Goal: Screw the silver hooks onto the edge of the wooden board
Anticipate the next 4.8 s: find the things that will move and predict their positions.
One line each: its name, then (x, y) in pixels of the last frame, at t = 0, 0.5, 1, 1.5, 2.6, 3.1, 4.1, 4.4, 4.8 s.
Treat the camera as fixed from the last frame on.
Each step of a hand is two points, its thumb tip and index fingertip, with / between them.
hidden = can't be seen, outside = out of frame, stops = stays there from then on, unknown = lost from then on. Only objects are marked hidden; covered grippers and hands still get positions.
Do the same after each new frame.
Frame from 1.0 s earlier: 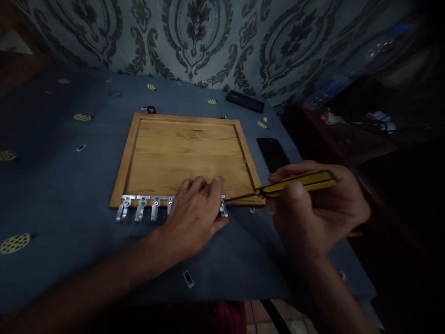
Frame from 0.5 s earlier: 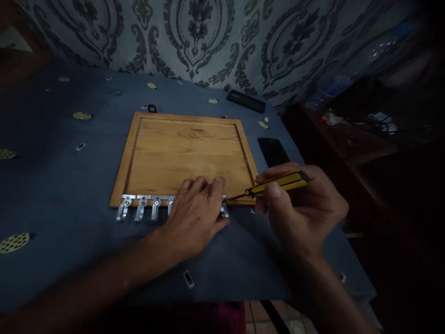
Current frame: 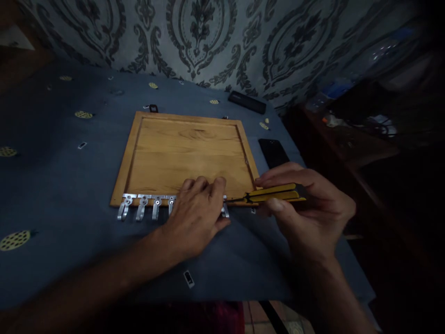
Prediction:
yellow and black screwdriver: (268, 195) (274, 191) (267, 189) (267, 194) (272, 190) (269, 193) (267, 191) (265, 193) (283, 190)
right hand: (260, 196)/(262, 188) (276, 190)/(278, 174) (263, 189)/(269, 175) (254, 195)/(265, 189) (264, 187)/(262, 184) (259, 193)/(259, 187) (254, 191)/(256, 185) (249, 193)/(258, 191) (282, 182)/(285, 182)

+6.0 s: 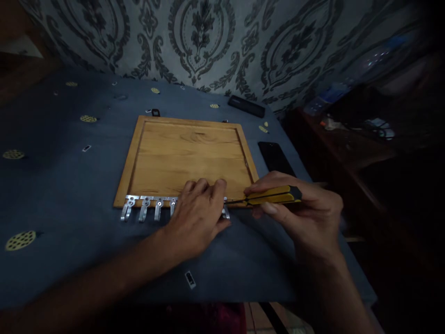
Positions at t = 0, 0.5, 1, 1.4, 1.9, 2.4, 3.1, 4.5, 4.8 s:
yellow and black screwdriver: (265, 197) (275, 192) (269, 188) (266, 195) (266, 199) (266, 191) (265, 192) (265, 191) (264, 197)
right hand: (252, 204)/(250, 195) (266, 191)/(267, 186) (258, 186)/(259, 185) (253, 195)/(255, 190) (251, 200)/(251, 194) (251, 188)/(254, 191) (249, 190)/(253, 189) (256, 195)/(256, 176) (251, 200)/(254, 191)

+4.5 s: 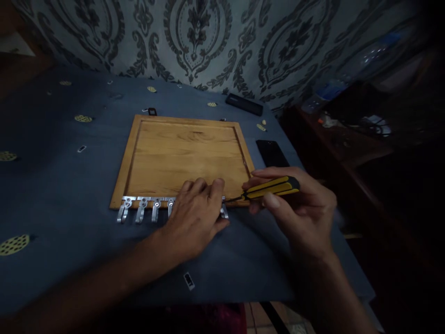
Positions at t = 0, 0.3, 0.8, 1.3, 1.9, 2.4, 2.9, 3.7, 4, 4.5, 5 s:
yellow and black screwdriver: (263, 190) (263, 196) (284, 190) (266, 188) (262, 189) (261, 191) (307, 190) (265, 189) stops
right hand: (254, 194)/(254, 175) (250, 199)/(252, 191) (274, 185)/(278, 183) (254, 186)/(260, 186) (249, 191)/(247, 182) (244, 187)/(249, 189) (296, 183)/(290, 181) (254, 183)/(255, 187) (247, 187)/(252, 187) (244, 185)/(264, 196) (257, 189)/(250, 181)

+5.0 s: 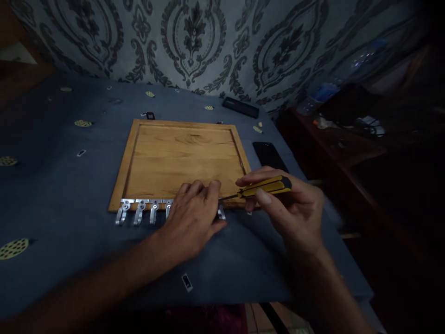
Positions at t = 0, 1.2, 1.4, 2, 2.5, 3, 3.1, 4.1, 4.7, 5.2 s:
yellow and black screwdriver: (257, 189) (267, 189) (263, 189) (259, 194) (256, 192) (255, 196) (255, 197) (259, 188) (255, 191) (255, 190)
right hand: (250, 190)/(244, 182) (262, 182)/(257, 182) (254, 184)/(252, 184) (243, 194)/(246, 193) (247, 194)/(244, 187) (241, 202)/(240, 192) (238, 202)/(241, 192) (245, 185)/(247, 189) (239, 196)/(238, 191) (232, 189)/(248, 196)

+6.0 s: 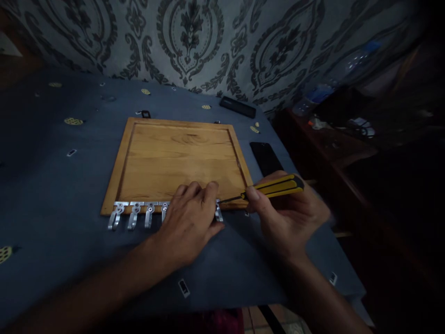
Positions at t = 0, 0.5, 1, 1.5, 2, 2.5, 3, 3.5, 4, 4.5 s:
yellow and black screwdriver: (261, 191) (255, 193) (254, 196) (255, 197) (272, 194) (264, 192) (258, 197) (253, 197) (254, 195) (259, 195)
right hand: (242, 185)/(255, 198) (234, 191)/(247, 200) (244, 199)/(236, 188) (236, 196)/(238, 194) (263, 191)/(262, 184) (254, 190)/(250, 187) (240, 195)/(243, 195) (246, 203)/(245, 190) (254, 198)/(245, 181) (249, 200)/(255, 193)

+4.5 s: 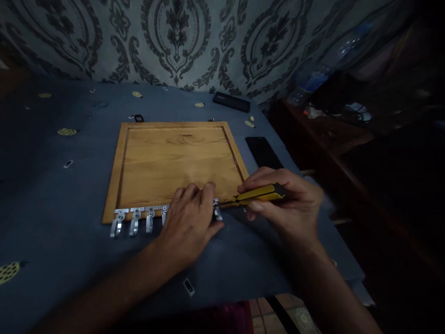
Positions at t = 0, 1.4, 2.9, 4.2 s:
right hand: (242, 201)/(249, 193) (246, 205)/(241, 190) (243, 204)/(248, 194) (237, 207)/(239, 194)

